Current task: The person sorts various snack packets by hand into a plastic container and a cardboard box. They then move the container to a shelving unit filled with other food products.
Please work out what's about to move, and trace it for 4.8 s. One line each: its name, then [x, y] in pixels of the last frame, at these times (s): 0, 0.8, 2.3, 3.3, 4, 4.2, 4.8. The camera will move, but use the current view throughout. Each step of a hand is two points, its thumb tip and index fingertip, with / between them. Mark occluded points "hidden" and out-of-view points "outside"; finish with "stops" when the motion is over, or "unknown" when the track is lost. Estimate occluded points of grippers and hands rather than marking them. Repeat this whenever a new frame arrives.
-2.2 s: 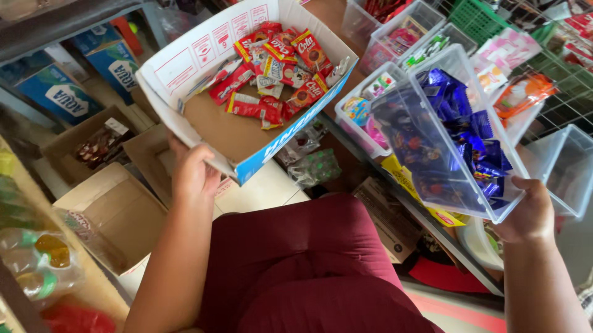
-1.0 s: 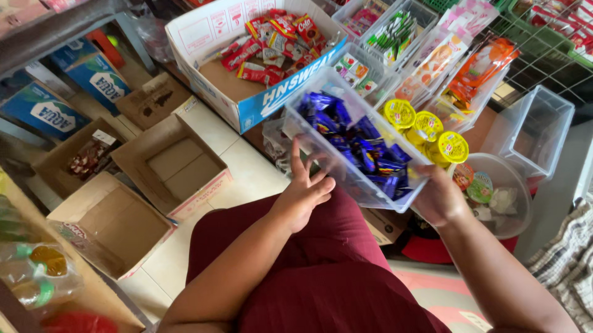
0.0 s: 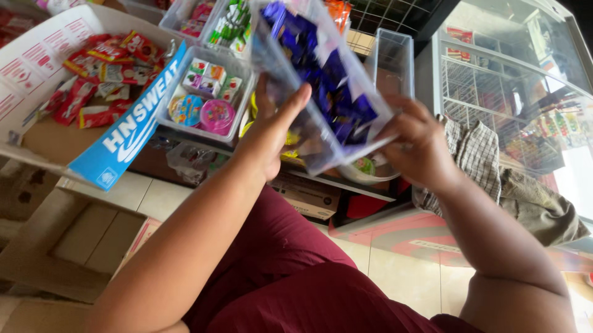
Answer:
clear container of blue packets: [315, 81] [398, 20] [394, 35] [386, 34] [383, 32] [381, 33] [376, 38]
clear container of orange packets: [338, 14] [338, 14] [333, 39] [331, 42] [316, 47] stops
left hand: [301, 97]/[261, 79] [381, 96]/[368, 84] [330, 82]/[341, 74] [338, 76]/[344, 75] [360, 77]/[364, 50] [370, 84]/[386, 60] [367, 83]/[373, 81]
right hand: [372, 147]/[380, 139] [407, 67]/[424, 50] [399, 70]/[415, 64] [388, 80]/[398, 72] [384, 87]/[386, 74] [384, 89]/[383, 69] [384, 92]/[383, 77]

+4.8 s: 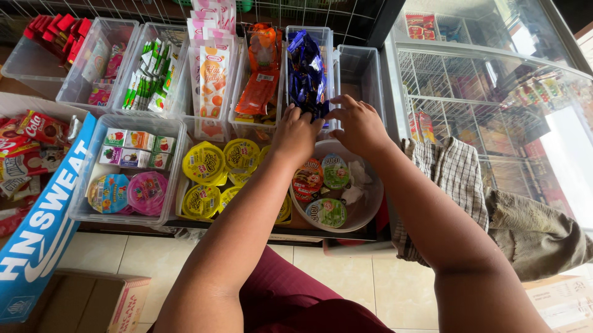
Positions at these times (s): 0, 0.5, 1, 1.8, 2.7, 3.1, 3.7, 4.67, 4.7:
white and blue cardboard box: [30, 190] [30, 190] [30, 190] [30, 190] [30, 190] [30, 190] [30, 190] outside outside
clear container of blue packets: [309, 76] [307, 79] [307, 81] [310, 84] [312, 86] [310, 84] [245, 115] stops
clear rectangular plastic container: [358, 81] [358, 81] [363, 86] [367, 70] [371, 70] [371, 64] [334, 65] outside outside
left hand: [311, 127]/[320, 121] [304, 127]/[310, 128] [311, 129]/[309, 130] [309, 124]/[319, 125] [310, 126]/[305, 115] [308, 126]/[305, 113] [159, 324]/[168, 303] outside outside
right hand: [333, 135]/[327, 118] [345, 145]/[347, 95] [353, 121]/[351, 118] [362, 118]/[361, 113] [353, 118]/[350, 115] [361, 104]/[357, 110] [368, 98]/[367, 99] [243, 296]/[214, 300] [244, 293]/[214, 296]

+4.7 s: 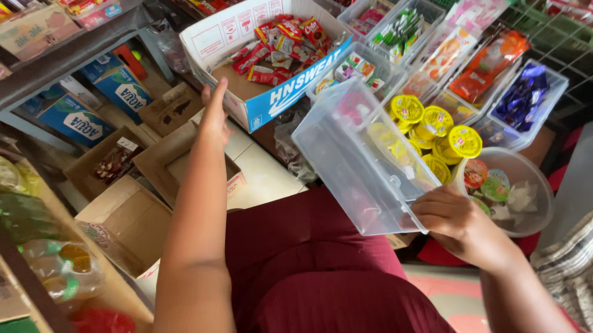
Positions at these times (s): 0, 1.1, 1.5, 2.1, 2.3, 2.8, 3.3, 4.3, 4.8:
white and blue cardboard box: [264, 63] [194, 117] [241, 206] [242, 213] [239, 215] [251, 203] [257, 202] stops
clear rectangular plastic container: [366, 157] [382, 132] [224, 208] [203, 224] [202, 223] [214, 216] [222, 218] [234, 216] [238, 217]
left hand: [222, 81]/[207, 87] [148, 186]/[135, 165] [186, 255]/[170, 222] [186, 262]/[173, 231] [186, 259]/[170, 224] [190, 248]/[175, 214] [200, 163]/[195, 147] [207, 172]/[214, 166] [214, 172]/[218, 166]
right hand: [429, 234]/[415, 220] [420, 222]/[412, 219] [298, 236]/[291, 242] [243, 274]/[235, 273] [239, 284]/[229, 286] [241, 288]/[229, 288] [241, 293]/[229, 289] [256, 171]/[250, 161] [288, 157]/[283, 147]

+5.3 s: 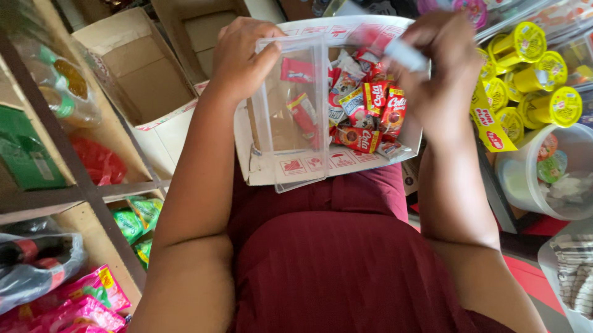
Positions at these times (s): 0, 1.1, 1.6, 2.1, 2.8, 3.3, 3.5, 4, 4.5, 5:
clear rectangular plastic container: [292, 111] [298, 108] [297, 107] [298, 108] [297, 106] [299, 110] [299, 108] [300, 107] [302, 104] [303, 104]
red and white Milkita packet: [389, 46] [303, 156] [303, 156] hidden hidden hidden hidden hidden hidden hidden
red and white Milkita packet: [337, 100] hidden [385, 85] [290, 161] [293, 158] [298, 157] [293, 153] [293, 158] [293, 154] [300, 154]
left hand: [277, 47]/[280, 42] [284, 41]/[290, 35] [287, 45]/[291, 39] [288, 48]/[290, 41] [288, 44]/[291, 37] [287, 48]/[290, 41] [288, 47]/[292, 38] [290, 46]/[295, 36] stops
right hand: [395, 62]/[412, 47] [342, 108]/[334, 97] [407, 88]/[416, 82] [300, 179]/[289, 167] [307, 165]/[290, 163] [305, 152]/[296, 135] [301, 172]/[297, 156] [300, 182]/[284, 161] [303, 170]/[293, 162] [365, 105]/[356, 90]

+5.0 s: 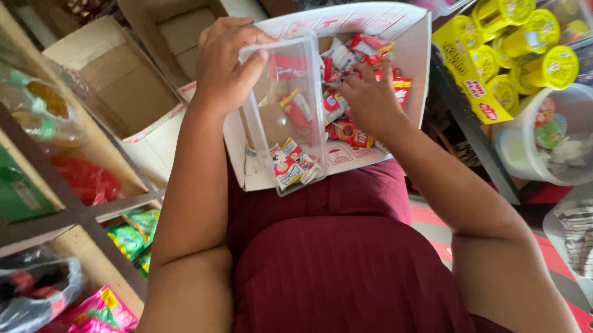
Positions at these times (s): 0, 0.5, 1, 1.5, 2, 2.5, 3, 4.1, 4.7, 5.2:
clear rectangular plastic container: [285, 113] [280, 120] [277, 118] [278, 120] [277, 117] [278, 121] [277, 118] [279, 125] stops
red and white Milkita packet: [335, 104] [355, 127] [284, 167] [293, 163] [293, 163] [293, 163] hidden hidden hidden hidden
red and white Milkita packet: hidden hidden [331, 108] [326, 111] [347, 104] [279, 147] [278, 167] [286, 167] stops
red and white Milkita packet: hidden hidden hidden hidden hidden hidden [332, 67] [341, 72] [366, 61] [381, 66]
left hand: [267, 54]/[272, 45] [259, 61]/[265, 51] [255, 62]/[261, 48] [257, 62]/[264, 49] [256, 60]/[262, 48] [256, 63]/[261, 53] stops
right hand: [353, 103]/[342, 88] [364, 120]/[380, 102] [294, 189]/[294, 171] [329, 105]/[328, 98] [351, 90]/[351, 85] [296, 150]/[288, 144] [278, 193]/[279, 180] [342, 92]/[347, 67] [364, 70]/[370, 64] [406, 60]/[373, 60]

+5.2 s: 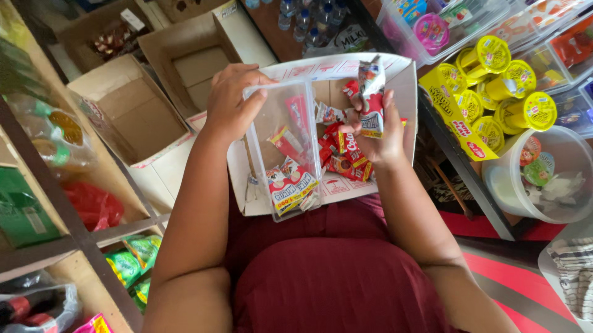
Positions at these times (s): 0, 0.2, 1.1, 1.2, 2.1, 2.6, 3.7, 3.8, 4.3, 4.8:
red and white Milkita packet: [372, 97] [356, 98] [279, 183] [279, 183] [290, 176] [290, 176] hidden hidden hidden hidden
red and white Milkita packet: [330, 115] [330, 115] [330, 115] [330, 115] [356, 93] [302, 137] [295, 180] stops
red and white snack packet: hidden hidden [360, 100] [360, 100] [360, 100] [360, 100] [360, 100] [360, 100] [365, 85] [378, 96]
right hand: [393, 92]/[364, 92] [368, 113]/[365, 92] [289, 193]/[289, 184] [288, 196]/[286, 189] [353, 96]/[365, 89] [311, 154]/[305, 117] [351, 111]/[351, 110] [359, 121]/[354, 117] [352, 122]/[363, 107] [375, 104]/[386, 97]

